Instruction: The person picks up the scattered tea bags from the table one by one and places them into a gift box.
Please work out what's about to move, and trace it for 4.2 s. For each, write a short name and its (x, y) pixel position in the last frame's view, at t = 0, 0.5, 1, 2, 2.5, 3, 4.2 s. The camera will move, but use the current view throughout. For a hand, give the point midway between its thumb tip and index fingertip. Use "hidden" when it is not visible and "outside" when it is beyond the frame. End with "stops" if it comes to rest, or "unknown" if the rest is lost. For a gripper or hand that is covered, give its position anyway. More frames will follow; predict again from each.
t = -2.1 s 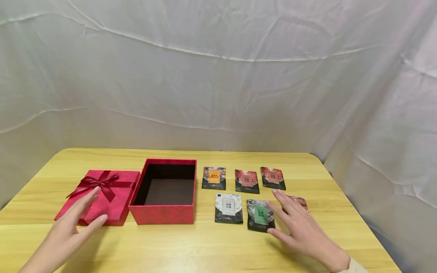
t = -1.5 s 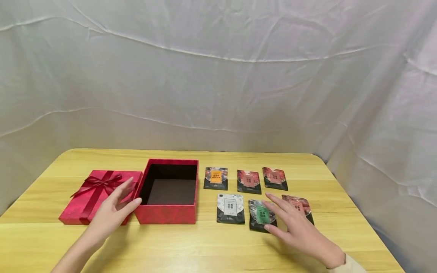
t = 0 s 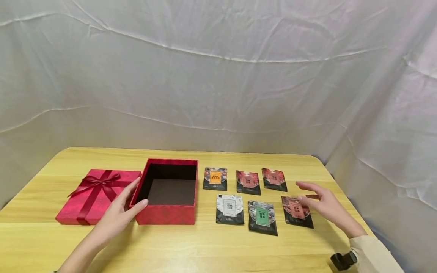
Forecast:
red and black tea bag: (297, 211) (297, 211) (298, 212) (295, 210) (293, 208) (287, 204) (255, 188)
right hand: (298, 188) (303, 200) (301, 207) (298, 210) (297, 207) (292, 204) (262, 189)

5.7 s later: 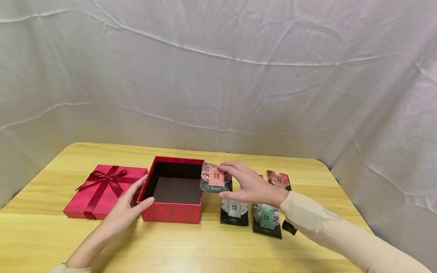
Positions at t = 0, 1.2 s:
red and black tea bag: (216, 179) (179, 173)
right hand: (219, 180) (181, 173)

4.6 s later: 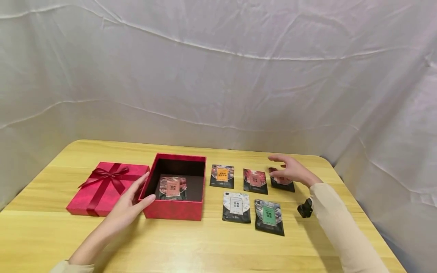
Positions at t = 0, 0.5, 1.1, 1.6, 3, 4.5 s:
red and black tea bag: (282, 181) (282, 181) (281, 179) (282, 177) (269, 176) (244, 179)
right hand: (270, 165) (283, 172) (283, 179) (283, 178) (272, 177) (247, 181)

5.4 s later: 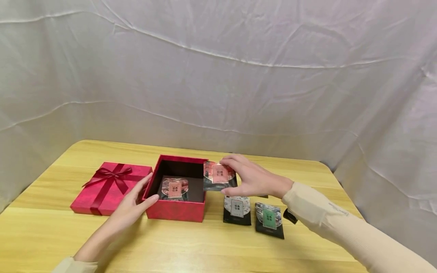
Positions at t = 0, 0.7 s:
red and black tea bag: (220, 177) (205, 173)
right hand: (221, 176) (206, 173)

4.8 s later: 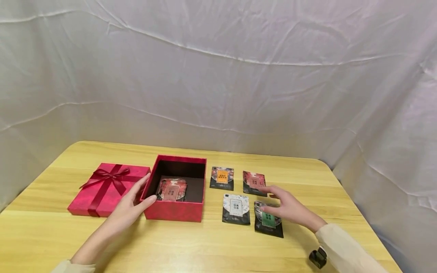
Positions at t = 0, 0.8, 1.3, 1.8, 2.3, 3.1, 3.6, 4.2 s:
green and black tea bag: (268, 220) (268, 218) (267, 219) (267, 219) (268, 213) (260, 198) (247, 190) (232, 186)
right hand: (260, 198) (271, 217) (270, 219) (268, 220) (269, 215) (261, 199) (249, 192) (234, 187)

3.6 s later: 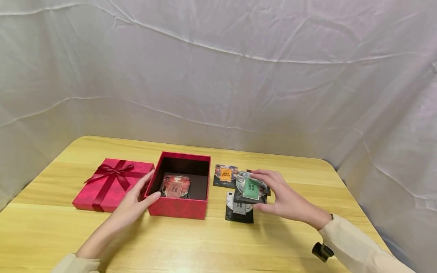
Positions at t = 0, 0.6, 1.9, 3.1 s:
green and black tea bag: (251, 189) (237, 184) (215, 175) (179, 165)
right hand: (253, 191) (238, 185) (216, 175) (180, 164)

